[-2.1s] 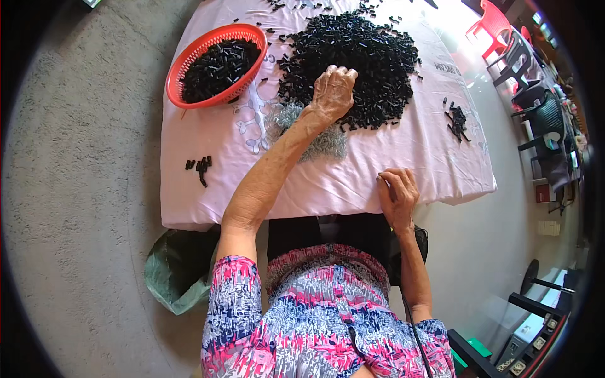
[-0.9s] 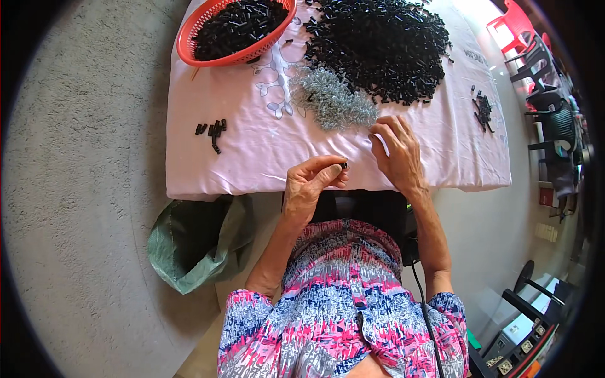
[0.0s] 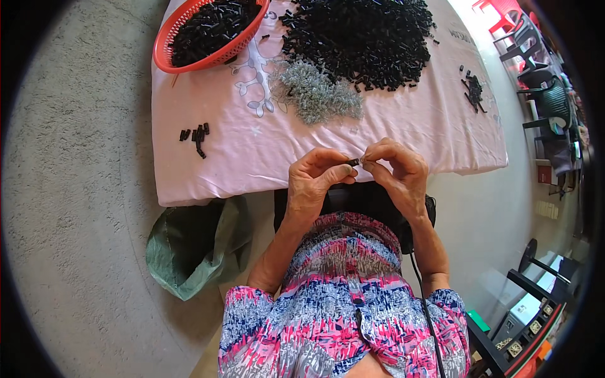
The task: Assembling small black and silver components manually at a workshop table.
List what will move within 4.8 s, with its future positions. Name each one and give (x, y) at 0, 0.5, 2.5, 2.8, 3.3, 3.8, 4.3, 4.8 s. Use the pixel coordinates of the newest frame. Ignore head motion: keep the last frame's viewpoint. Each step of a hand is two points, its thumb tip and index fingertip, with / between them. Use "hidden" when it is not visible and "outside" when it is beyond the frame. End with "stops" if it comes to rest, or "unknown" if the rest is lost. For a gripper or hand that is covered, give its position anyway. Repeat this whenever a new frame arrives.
black plastic tube: (353, 163) (361, 169) (349, 162) (358, 167) (356, 174) (363, 180) (364, 184) (365, 187)
small black plastic plunger: hidden hidden (379, 167) (377, 174) (378, 183) (380, 186) (375, 184) (373, 190)
left hand: (345, 168)/(346, 157) (353, 175)/(353, 165) (334, 160)/(344, 151) (345, 169)/(354, 157) (344, 175)/(352, 162) (353, 182)/(359, 171) unknown
right hand: (371, 166)/(369, 159) (371, 170)/(371, 162) (388, 171)/(385, 167) (386, 179)/(381, 172) (379, 190)/(376, 178) (386, 197)/(386, 183) (381, 197)/(381, 185) (380, 200)/(380, 190)

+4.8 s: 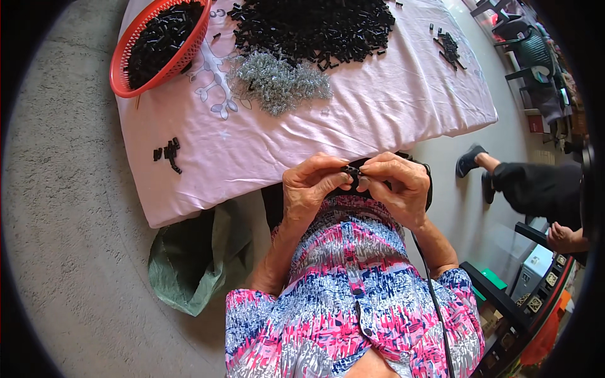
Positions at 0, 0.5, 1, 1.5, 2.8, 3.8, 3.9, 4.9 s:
black plastic tube: (348, 170) (348, 177) (352, 179) (351, 183) (352, 203) (342, 202) (342, 202) hidden
small black plastic plunger: (356, 172) (356, 180) (360, 181) (358, 185) (352, 197) (342, 195) (341, 196) hidden
left hand: (341, 174)/(344, 161) (342, 182)/(344, 169) (350, 186)/(350, 173) (347, 187)/(347, 176) (345, 201)/(350, 169) (334, 202)/(346, 163) (333, 202)/(345, 163) (245, 113)/(240, 109)
right hand: (366, 181)/(364, 171) (368, 186)/(364, 178) (367, 185)/(368, 177) (362, 191)/(367, 180) (353, 208)/(354, 190) (341, 223)/(342, 185) (343, 224)/(345, 180) (388, 118)/(389, 110)

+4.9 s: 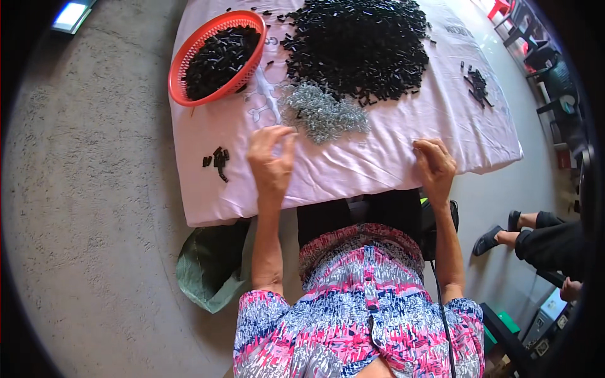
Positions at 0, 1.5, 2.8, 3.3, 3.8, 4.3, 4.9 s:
black plastic tube: hidden hidden (346, 183) (349, 183) (362, 188) (372, 191) (345, 171)
small silver spring: hidden hidden (362, 144) (374, 176) (376, 190) (375, 190) hidden
left hand: (292, 137)/(289, 132) (382, 43)/(381, 39) (335, 188)/(338, 172) (340, 182)/(350, 173) (351, 189)/(355, 178) (363, 194)/(370, 185) (335, 175)/(341, 164)
right hand: (418, 153)/(419, 146) (412, 154)/(412, 148) (376, 160)/(369, 149) (387, 178)/(380, 170) (382, 196)/(381, 188) (383, 198)/(382, 189) (383, 108)/(377, 101)

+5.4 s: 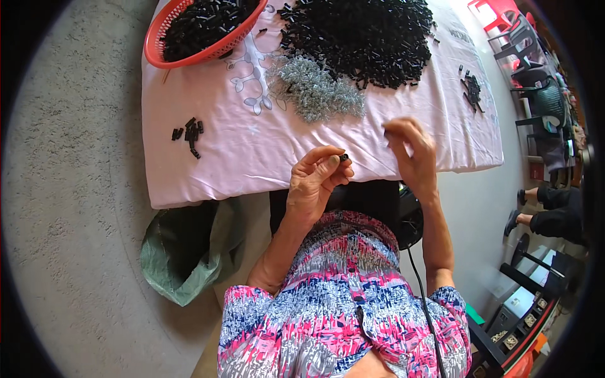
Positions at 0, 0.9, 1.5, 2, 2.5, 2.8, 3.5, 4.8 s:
black plastic tube: (343, 158) (362, 187) (362, 191) (362, 191) (367, 214) (368, 213) (364, 225) (191, 140)
small black plastic plunger: (386, 133) (375, 193) (371, 196) (369, 197) (367, 205) (368, 205) (364, 219) (194, 136)
left hand: (330, 161)/(338, 151) (354, 192)/(356, 177) (353, 191)/(359, 179) (355, 194)/(360, 180) (359, 208)/(364, 176) (361, 210)/(366, 180) (357, 222)/(360, 195) (197, 145)/(191, 139)
right hand: (391, 138)/(385, 129) (377, 201)/(380, 191) (376, 210)/(379, 199) (375, 207)/(376, 199) (365, 224)/(368, 195) (366, 223)/(370, 198) (362, 234)/(368, 214) (381, 189)/(387, 173)

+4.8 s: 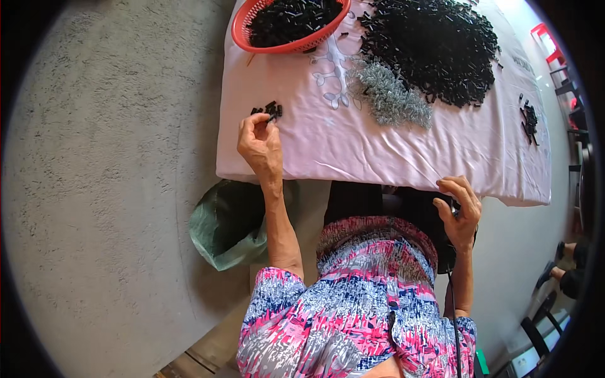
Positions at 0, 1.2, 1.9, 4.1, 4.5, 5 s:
black plastic tube: hidden hidden (419, 84) (378, 155) (381, 159) (409, 181)
small silver spring: hidden hidden hidden (403, 130) (415, 149) (422, 190)
left hand: (275, 124)/(271, 118) (432, 56)/(435, 56) (414, 77)/(421, 73) (374, 160)/(375, 147) (378, 163)/(378, 148) (405, 188)/(409, 175)
right hand: (435, 200)/(443, 185) (436, 161)/(439, 154) (438, 161)/(441, 156) (409, 136)/(412, 132) (416, 155)/(418, 148) (424, 199)/(427, 190)

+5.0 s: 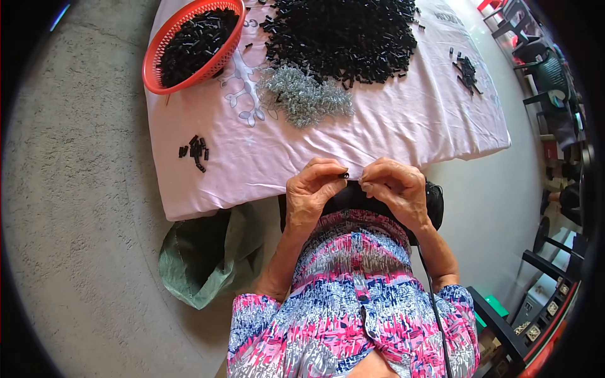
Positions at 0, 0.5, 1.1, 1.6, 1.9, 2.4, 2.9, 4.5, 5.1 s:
black plastic tube: (344, 176) (356, 188) (333, 164) (332, 162) (333, 160) (336, 162) (349, 176) (360, 194) (365, 213)
small black plastic plunger: hidden hidden hidden hidden hidden (361, 151) (371, 184) (367, 199) (364, 204)
left hand: (342, 184)/(343, 170) (354, 194)/(359, 181) (325, 168)/(331, 158) (323, 167)/(329, 156) (323, 165)/(329, 154) (326, 168)/(332, 157) (339, 181)/(346, 167) (355, 200)/(355, 188) (358, 206)/(359, 179)
right hand: (365, 190)/(365, 180) (369, 189)/(368, 183) (365, 117)/(360, 113) (352, 80)/(358, 82) (348, 82)/(353, 82) (369, 154)/(364, 149) (375, 189)/(372, 182) (371, 207)/(373, 198) (358, 223)/(367, 193)

